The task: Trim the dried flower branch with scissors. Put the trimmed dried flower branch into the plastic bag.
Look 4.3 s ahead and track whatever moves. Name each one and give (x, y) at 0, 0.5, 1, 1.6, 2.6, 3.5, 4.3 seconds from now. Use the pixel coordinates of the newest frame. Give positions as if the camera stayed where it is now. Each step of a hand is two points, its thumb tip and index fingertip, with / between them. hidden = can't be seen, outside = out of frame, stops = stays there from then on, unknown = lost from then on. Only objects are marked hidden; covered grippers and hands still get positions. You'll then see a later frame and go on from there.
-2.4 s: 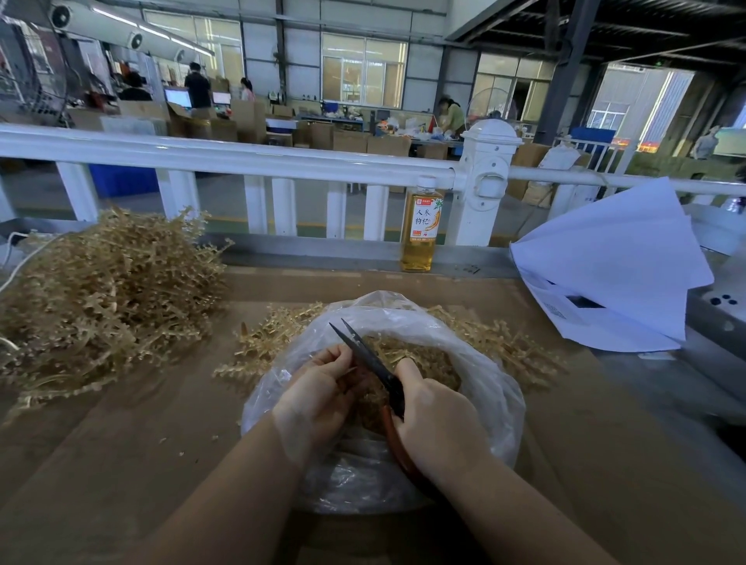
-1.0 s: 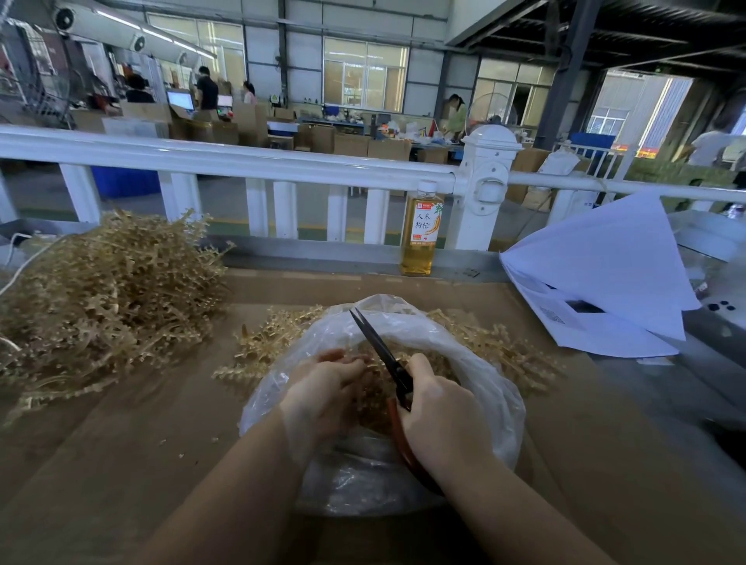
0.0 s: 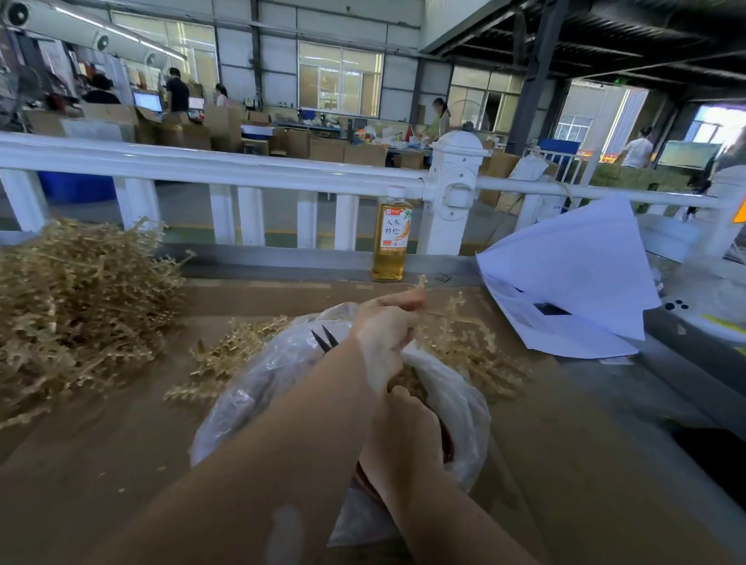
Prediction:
scissors with red-brown handles: (330, 341) (327, 343) (324, 346) (366, 392) (378, 383) stops
golden dried flower branch: hidden hidden hidden (238, 330) (298, 315) (320, 364) (321, 366)

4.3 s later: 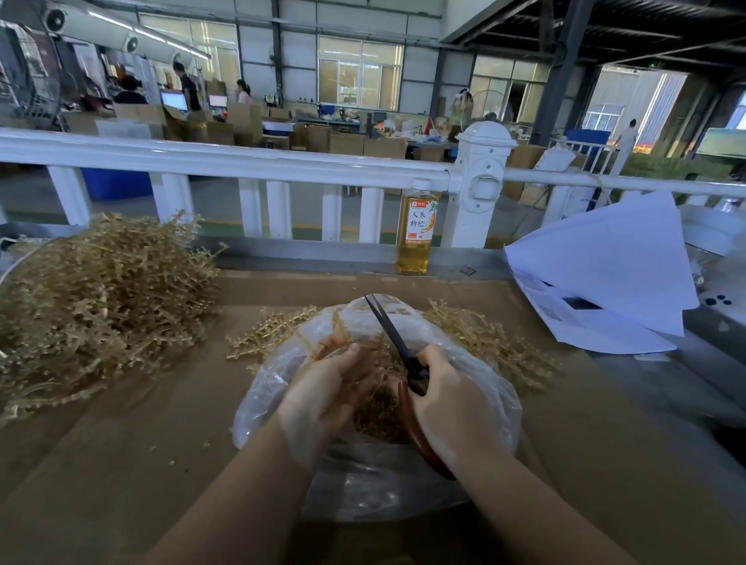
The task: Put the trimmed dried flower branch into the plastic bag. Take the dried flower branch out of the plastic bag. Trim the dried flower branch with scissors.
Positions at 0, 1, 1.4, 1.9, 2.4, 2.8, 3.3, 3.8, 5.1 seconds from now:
scissors with red-brown handles: (414, 370) (413, 373) (413, 375) (416, 374) (404, 386) stops
golden dried flower branch: (353, 353) (360, 367) (361, 368) (350, 354) (331, 340) (329, 338) (338, 340) (342, 344) (344, 352)
left hand: (365, 350)/(362, 337) (380, 348)/(402, 360) (373, 368)/(383, 366) (365, 360)/(347, 356) (354, 352)/(330, 339) (351, 349)/(333, 337) (358, 357)/(353, 350) (357, 359)/(353, 348) (365, 369)/(341, 351)
right hand: (392, 371)/(409, 363) (389, 369)/(408, 368) (388, 374)/(407, 369) (391, 379)/(411, 369) (375, 403)/(399, 388) (375, 403)/(396, 384) (374, 399)/(398, 388) stops

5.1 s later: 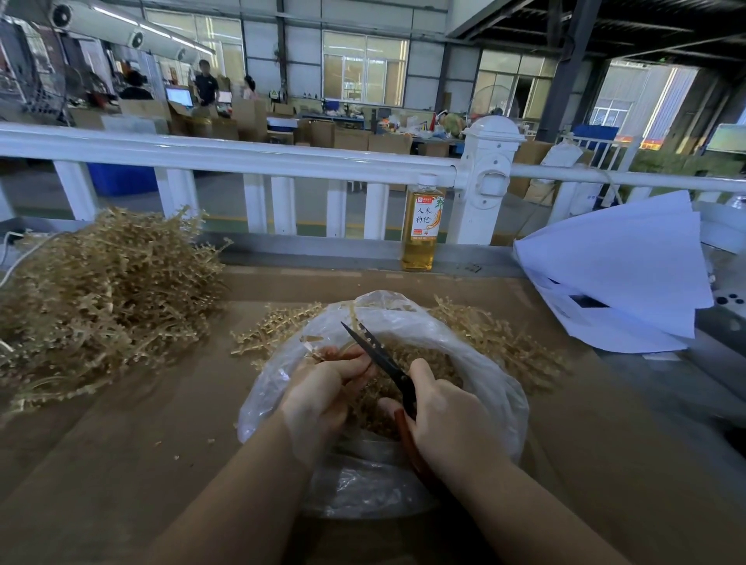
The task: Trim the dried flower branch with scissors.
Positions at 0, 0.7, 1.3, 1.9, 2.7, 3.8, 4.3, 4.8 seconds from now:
golden dried flower branch: (349, 350) (349, 349) (350, 350) (353, 352) (357, 360) (358, 364) stops
left hand: (369, 366)/(345, 349) (368, 356)/(372, 347) (368, 352)/(372, 349) (363, 345)/(371, 346) (366, 341)/(370, 348) (371, 352)/(374, 354) (370, 359)/(375, 360) (363, 380)/(383, 348)

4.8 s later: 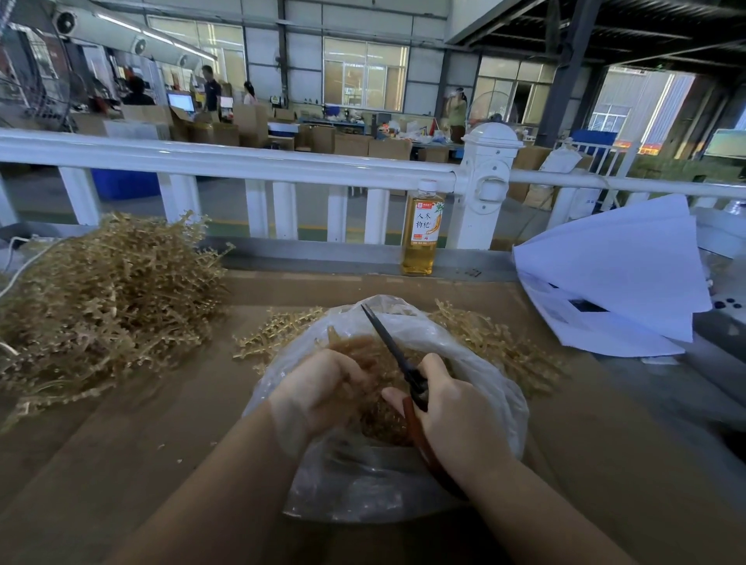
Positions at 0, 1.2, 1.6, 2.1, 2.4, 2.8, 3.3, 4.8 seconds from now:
scissors with red-brown handles: (415, 380) (410, 387) (406, 390) (402, 393) (403, 392) (402, 394) stops
golden dried flower branch: (364, 367) (348, 352) (341, 342) (339, 347) (340, 349) (340, 351) (340, 355) (337, 359)
left hand: (364, 383)/(383, 351) (362, 360)/(355, 357) (351, 350)/(345, 343) (350, 356)/(343, 349) (357, 361)/(352, 353) (358, 363)/(360, 360) stops
right hand: (382, 387)/(410, 382) (378, 391)/(411, 393) (375, 400)/(402, 390) (369, 405)/(397, 388) (371, 402)/(399, 391) (370, 405)/(399, 391) (371, 407)/(398, 390) (367, 406)/(389, 381)

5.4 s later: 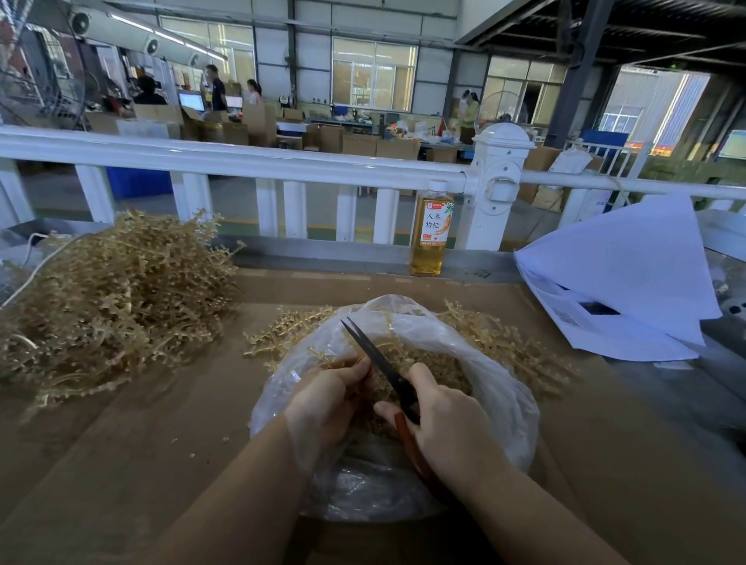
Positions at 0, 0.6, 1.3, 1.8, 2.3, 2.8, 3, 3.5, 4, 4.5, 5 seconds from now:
golden dried flower branch: (351, 362) (353, 357) (351, 359) (353, 357) (357, 359) (359, 363) (360, 364) (355, 360) (369, 375) (365, 354) (356, 350)
left hand: (374, 366)/(381, 362) (367, 355)/(368, 356) (360, 358)/(360, 358) (365, 358)/(356, 360) (367, 362)/(368, 360) (370, 360)/(372, 359) (369, 359)/(373, 361) (363, 372)/(363, 359) (370, 383)/(377, 360) (370, 362)/(362, 354) (358, 353)/(353, 342)

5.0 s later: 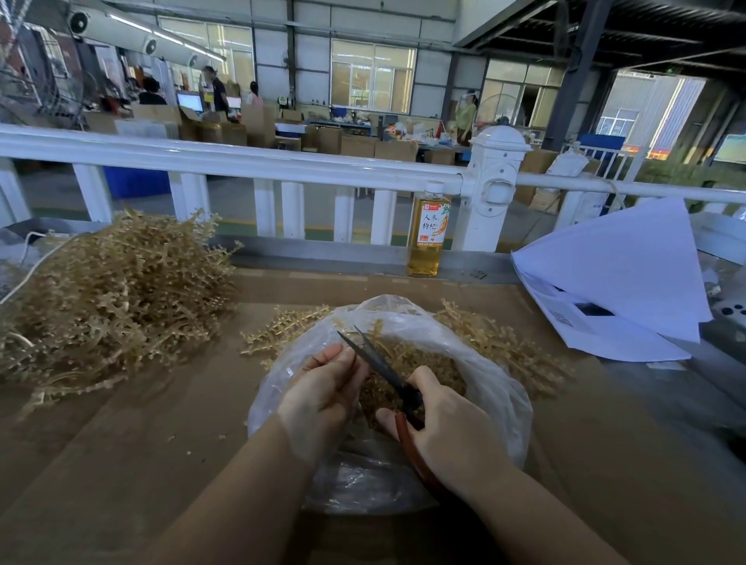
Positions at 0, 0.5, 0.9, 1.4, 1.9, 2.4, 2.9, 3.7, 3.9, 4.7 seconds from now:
golden dried flower branch: (353, 350) (353, 354) (356, 355) (354, 357) (355, 357) (355, 359) (360, 363) (363, 364) stops
left hand: (355, 353)/(350, 342) (351, 356)/(353, 347) (358, 364)/(351, 354) (359, 363)/(353, 352) (361, 364)/(350, 354) (361, 361)/(363, 353) (364, 365)/(368, 360) (366, 365)/(369, 361) (367, 366)/(364, 362) (374, 369)/(371, 348)

